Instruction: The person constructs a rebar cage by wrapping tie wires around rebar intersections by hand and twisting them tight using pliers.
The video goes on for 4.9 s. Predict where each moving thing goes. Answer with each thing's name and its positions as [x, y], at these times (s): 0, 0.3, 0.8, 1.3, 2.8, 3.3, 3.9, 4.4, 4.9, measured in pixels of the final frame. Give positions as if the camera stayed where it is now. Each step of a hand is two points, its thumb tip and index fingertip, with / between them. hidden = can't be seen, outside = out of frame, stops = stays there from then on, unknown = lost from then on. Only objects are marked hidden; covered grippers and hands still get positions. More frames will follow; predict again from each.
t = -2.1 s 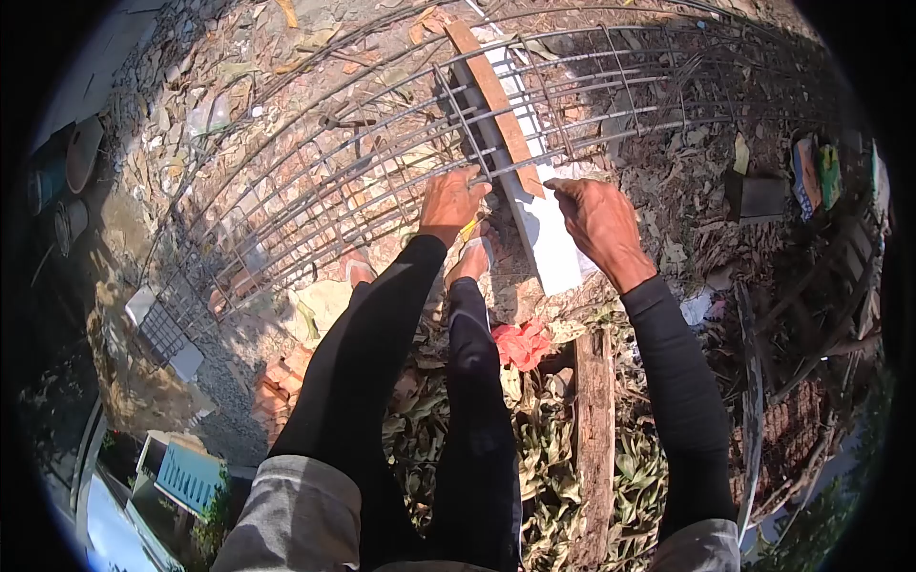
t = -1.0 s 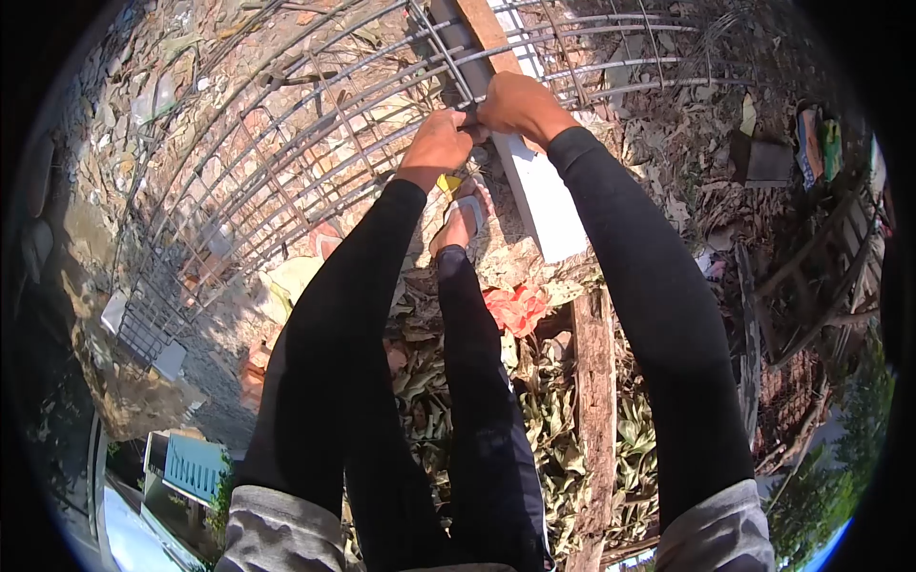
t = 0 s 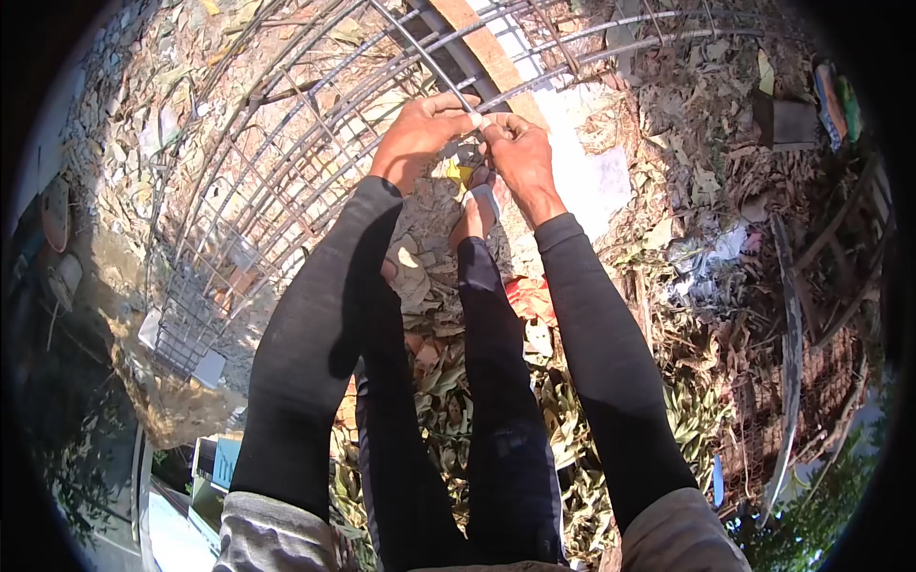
long-handled steel pliers: [279, 96] [279, 96] [279, 96] [279, 96] [279, 96] [279, 96] [279, 96] [235, 90] [567, 192]
left hand: [476, 118]/[475, 105] [478, 120]/[470, 117] [469, 121]/[458, 113] [473, 128]/[455, 118] [482, 110]/[472, 123] [476, 115]/[473, 119] [485, 111]/[484, 112] [484, 114]/[484, 123] [478, 114]/[470, 118]
right hand: [483, 125]/[482, 127] [498, 121]/[492, 122] [444, 166]/[443, 166] [446, 124]/[435, 126] [483, 130]/[485, 125] [495, 133]/[486, 125] [297, 120]/[302, 66] [221, 105]/[233, 73] [532, 186]/[537, 157]

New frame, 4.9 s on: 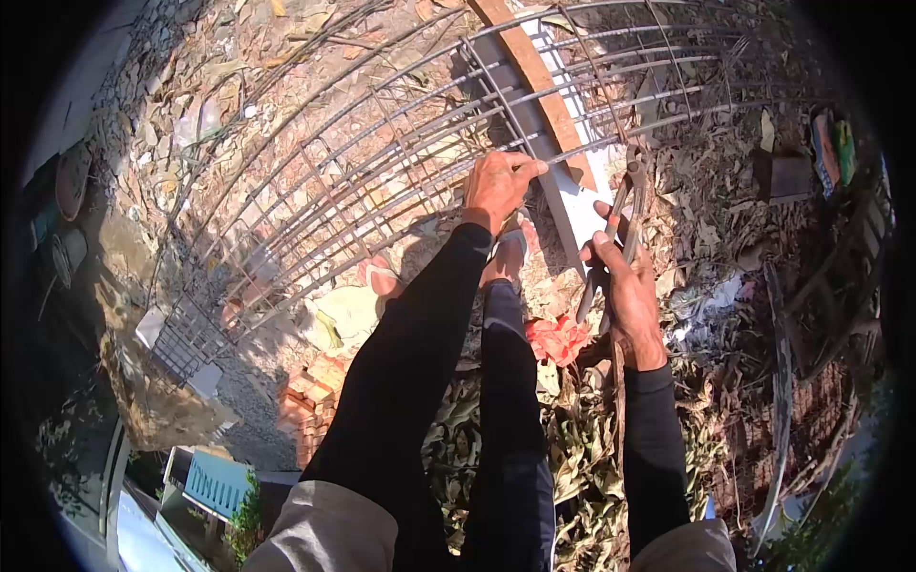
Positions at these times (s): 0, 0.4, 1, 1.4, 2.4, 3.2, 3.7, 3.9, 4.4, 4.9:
long-handled steel pliers: [615, 243] [557, 213] [559, 204] [548, 235] [564, 230] [577, 215] [562, 224] [570, 212] [557, 224] [572, 250]
right hand: [598, 236]/[597, 212] [563, 252]/[581, 202] [571, 236]/[575, 194] [550, 246]/[541, 236] [570, 270]/[555, 266] [588, 247]/[612, 227] [569, 264]/[584, 235] [581, 248]/[606, 226] [569, 256]/[583, 229] [568, 281]/[575, 256]

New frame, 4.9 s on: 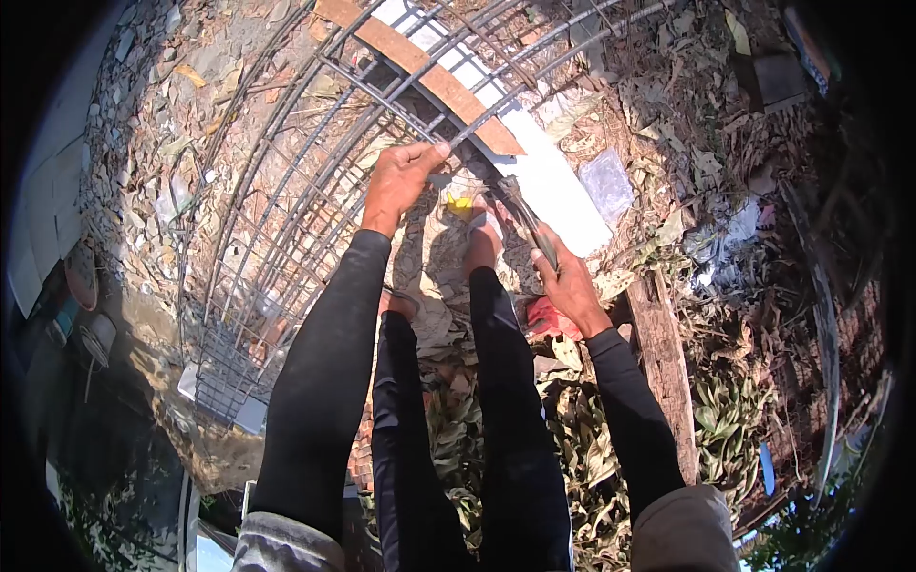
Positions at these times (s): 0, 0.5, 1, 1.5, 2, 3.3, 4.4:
long-handled steel pliers: [530, 223] [570, 208] stops
bundle of thin tie wires: hidden outside outside outside outside [758, 171] hidden
single thin tie wire: hidden hidden hidden outside [172, 129] [201, 440] [163, 532]
left hand: [446, 149]/[444, 157] [446, 149]/[442, 161] [467, 55]/[439, 65] outside [109, 201]/[162, 249] [187, 444]/[213, 462] [154, 523]/[162, 529]
right hand: [530, 259]/[536, 229] [600, 157]/[619, 133] outside [594, 14]/[592, 21] outside/[580, 0] [783, 140]/[772, 145] unknown

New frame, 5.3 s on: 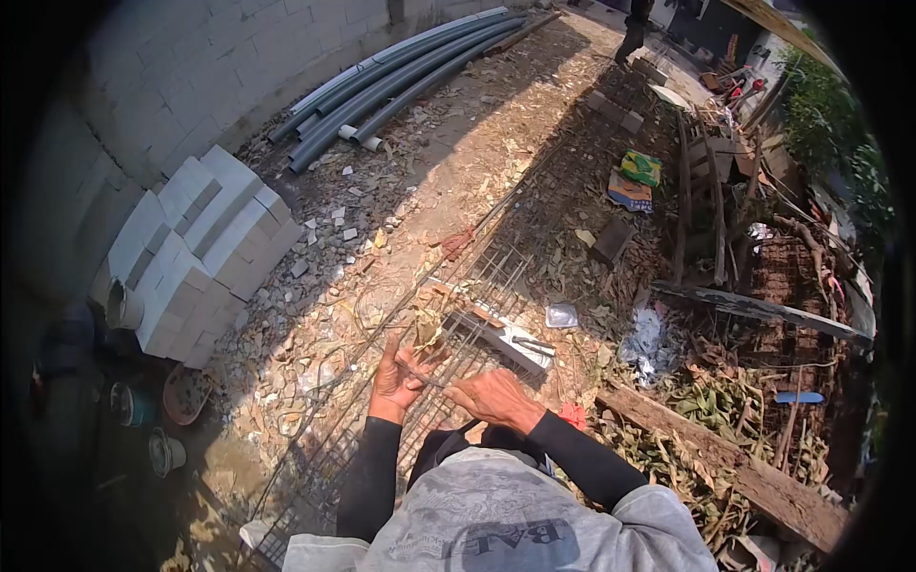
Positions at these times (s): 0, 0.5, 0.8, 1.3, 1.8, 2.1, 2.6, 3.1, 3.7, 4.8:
bundle of thin tie wires: [426, 378] [424, 407] [421, 403] [481, 233] [455, 294] stops
single thin tie wire: hidden hidden [373, 362] [380, 376] [410, 391] [427, 399] [444, 376] [445, 386] [445, 391] [439, 398]
left hand: [388, 332]/[432, 332] [401, 366]/[417, 368] [374, 353]/[382, 362] [378, 367]/[396, 377] [406, 387]/[413, 390] [422, 397]/[431, 398] [415, 389]/[423, 391] [440, 391]/[447, 395] [449, 395]/[453, 395] [431, 403]/[433, 400]
right hand: [449, 395]/[463, 395] [452, 412]/[464, 405] [436, 391]/[448, 392] [483, 235]/[491, 239] [466, 304]/[466, 292] [485, 343]/[498, 328] [464, 360]/[472, 366] [445, 371]/[446, 375] [440, 379]/[442, 387] [453, 396]/[446, 393]

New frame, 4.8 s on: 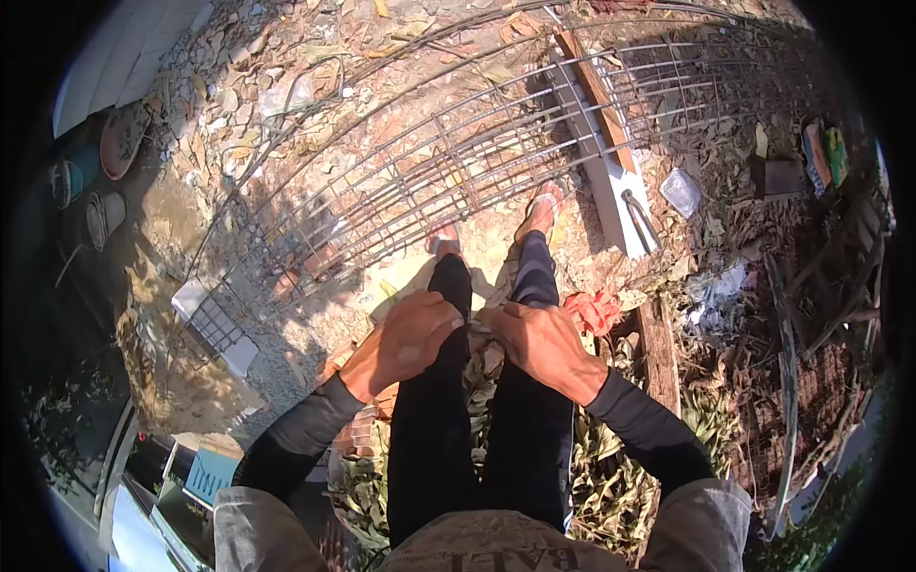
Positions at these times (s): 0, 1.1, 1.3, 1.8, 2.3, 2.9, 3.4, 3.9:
single thin tie wire: [471, 319] [490, 293] [485, 285] [450, 270] [472, 228] [482, 210] stops
left hand: [452, 325]/[457, 316] [398, 253]/[406, 263] [407, 225]/[416, 226] [309, 207]/[316, 203] [441, 201]/[448, 199] [475, 218]/[472, 216] [481, 208]/[472, 207] [486, 214]/[466, 212]
right hand: [503, 331]/[492, 313] [572, 326]/[558, 316] [554, 328]/[541, 318] [576, 332]/[564, 318] [583, 333]/[582, 299] [535, 190]/[545, 177] [542, 178]/[546, 171] [540, 178]/[542, 169]

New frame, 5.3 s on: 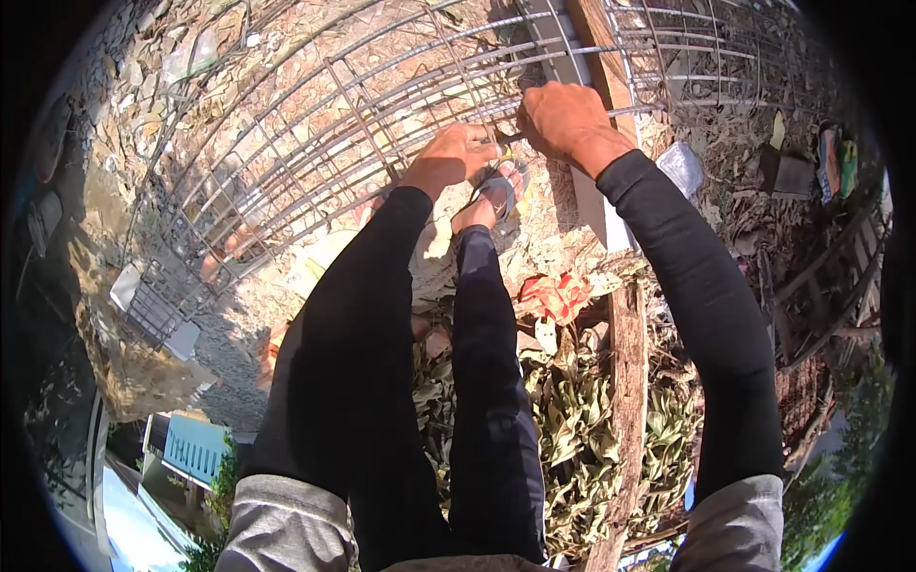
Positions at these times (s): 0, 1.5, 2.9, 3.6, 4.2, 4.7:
single thin tie wire: [510, 137] [499, 152] [486, 159] [470, 132] [442, 129] [471, 147]
right hand: [536, 111]/[539, 110] [506, 159]/[501, 153] [435, 179]/[442, 167] [468, 119]/[472, 109] [442, 137]/[457, 127] [447, 162]/[483, 191]

